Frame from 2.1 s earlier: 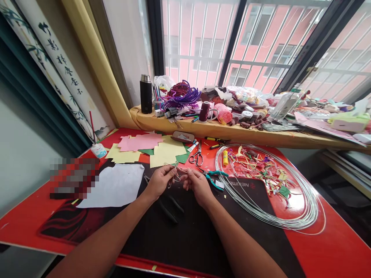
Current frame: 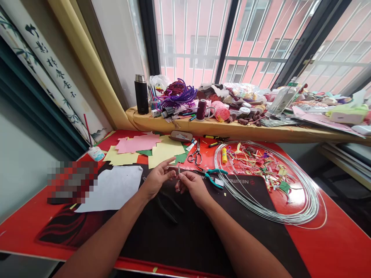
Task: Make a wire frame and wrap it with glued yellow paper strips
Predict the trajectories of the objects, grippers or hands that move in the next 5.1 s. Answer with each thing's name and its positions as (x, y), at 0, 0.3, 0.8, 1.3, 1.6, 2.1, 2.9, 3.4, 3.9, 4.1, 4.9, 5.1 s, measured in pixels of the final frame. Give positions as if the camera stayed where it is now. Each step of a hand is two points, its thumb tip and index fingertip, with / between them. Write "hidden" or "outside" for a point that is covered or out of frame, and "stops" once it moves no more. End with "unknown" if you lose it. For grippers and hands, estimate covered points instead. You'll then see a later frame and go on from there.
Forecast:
left hand: (177, 171)/(178, 160) (167, 174)/(175, 161) (166, 172)/(176, 162) (166, 170)/(176, 163) (165, 170)/(175, 163) (166, 168)/(175, 163) (167, 170)/(174, 162) (175, 171)/(169, 176) (176, 169)/(171, 174) (176, 167)/(171, 172) (176, 171)/(169, 178) (178, 170)/(171, 176)
right hand: (178, 174)/(177, 180) (176, 175)/(176, 183) (175, 177)/(175, 184) (174, 177)/(174, 184) (174, 177)/(174, 184) (174, 178)/(174, 185) (173, 178)/(174, 185) (170, 183)/(172, 190) (170, 182)/(173, 190) (172, 179)/(173, 187) (170, 181)/(172, 191) (173, 180)/(175, 190)

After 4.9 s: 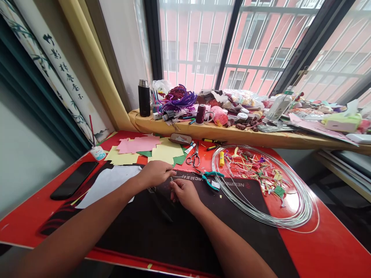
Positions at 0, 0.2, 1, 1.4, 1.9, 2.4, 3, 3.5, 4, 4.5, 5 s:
bent silver wire frame: (173, 180) (174, 179) (180, 173) (179, 173) (173, 173) (172, 173) (172, 173) (172, 173) (175, 176) stops
left hand: (174, 172)/(167, 178) (176, 171)/(169, 176) (172, 172)/(168, 177) (181, 174)/(181, 174) (174, 166)/(173, 171) (174, 166)/(173, 169) (175, 167)/(173, 169) (174, 168)/(173, 171) (173, 176)/(170, 181) (170, 179)/(171, 180) (173, 181)/(173, 180)
right hand: (168, 181)/(170, 191) (170, 181)/(172, 190) (178, 172)/(175, 180) (177, 173)/(174, 182) (178, 171)/(173, 179) (175, 174)/(173, 179) (175, 174)/(173, 179) (179, 171)/(177, 177) (184, 169)/(182, 175) stops

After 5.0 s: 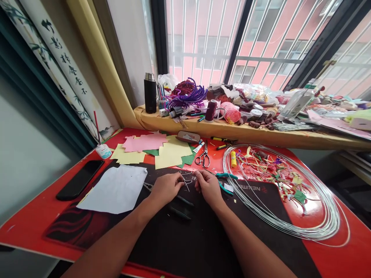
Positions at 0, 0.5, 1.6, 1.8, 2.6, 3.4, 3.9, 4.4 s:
notched yellow paper sheet: (128, 155) (128, 155) (128, 155) (128, 155) (128, 155) (126, 151) (127, 143) (139, 148)
left hand: (183, 182)/(183, 182) (183, 182)/(183, 182) (183, 175)/(180, 183) (169, 163)/(169, 163) (161, 164)/(163, 157) (134, 158)/(137, 157) (114, 142)/(115, 142) unknown

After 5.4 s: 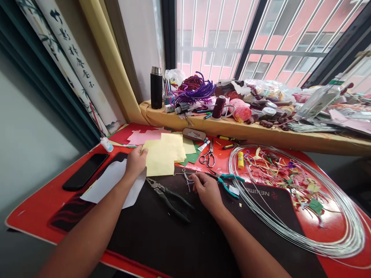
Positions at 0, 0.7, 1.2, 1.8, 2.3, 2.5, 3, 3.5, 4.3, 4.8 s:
notched yellow paper sheet: (163, 154) (165, 152) (165, 146) (165, 137) (185, 148) (187, 148) (178, 153) (184, 157) (185, 163) (183, 167)
right hand: (193, 175)/(189, 179) (195, 171)/(192, 177) (195, 171)/(192, 178) (195, 171)/(192, 176) (189, 175)/(190, 185) (191, 175)/(192, 186) (188, 179)/(190, 192) (196, 171)/(192, 186) (205, 165)/(203, 174) (205, 165)/(203, 174)

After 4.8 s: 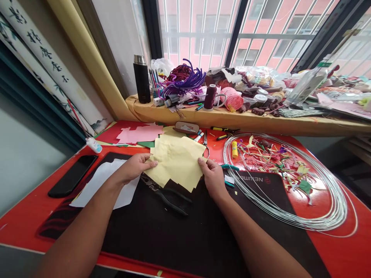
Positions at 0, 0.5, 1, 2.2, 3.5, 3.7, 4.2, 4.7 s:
notched yellow paper sheet: (176, 161) (162, 139) (172, 146) (173, 146) (182, 142) (183, 144) (185, 144) (187, 144)
left hand: (161, 162)/(159, 160) (149, 148)/(147, 146) (161, 155)/(159, 151) (161, 158)/(160, 152) (175, 152)/(172, 148) (176, 154)/(172, 150) (177, 154)/(174, 152) (178, 154)/(175, 151)
right hand: (199, 158)/(198, 167) (206, 154)/(199, 163) (204, 155)/(199, 164) (199, 157)/(195, 164) (180, 176)/(178, 187) (189, 166)/(186, 178) (174, 183)/(175, 194) (172, 185)/(173, 195)

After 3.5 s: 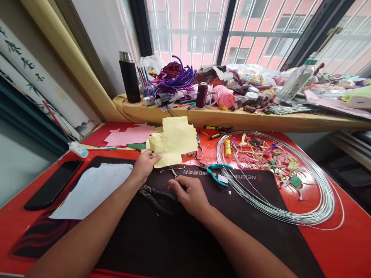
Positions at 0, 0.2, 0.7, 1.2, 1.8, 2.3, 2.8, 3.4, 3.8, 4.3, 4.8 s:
notched yellow paper sheet: (173, 142) (175, 144) (177, 145) (179, 144) (178, 145) (178, 145) (178, 145) (178, 146) (177, 146) (177, 146) (148, 137)
left hand: (166, 154)/(163, 150) (167, 155)/(164, 151) (169, 155)/(166, 153) (170, 155)/(167, 152) (170, 156)/(167, 153) (170, 156)/(167, 152) (170, 156)/(167, 153) (170, 156)/(167, 153) (170, 156)/(167, 153) (168, 155)/(165, 152) (146, 143)/(139, 147)
right hand: (171, 179)/(170, 190) (181, 168)/(178, 180) (165, 187)/(167, 198) (164, 189)/(165, 199) (164, 189)/(166, 199) (163, 190)/(165, 199) (164, 190)/(165, 199) (172, 179)/(173, 186) (185, 188)/(184, 192) (184, 204)/(180, 207) (185, 171)/(183, 173)

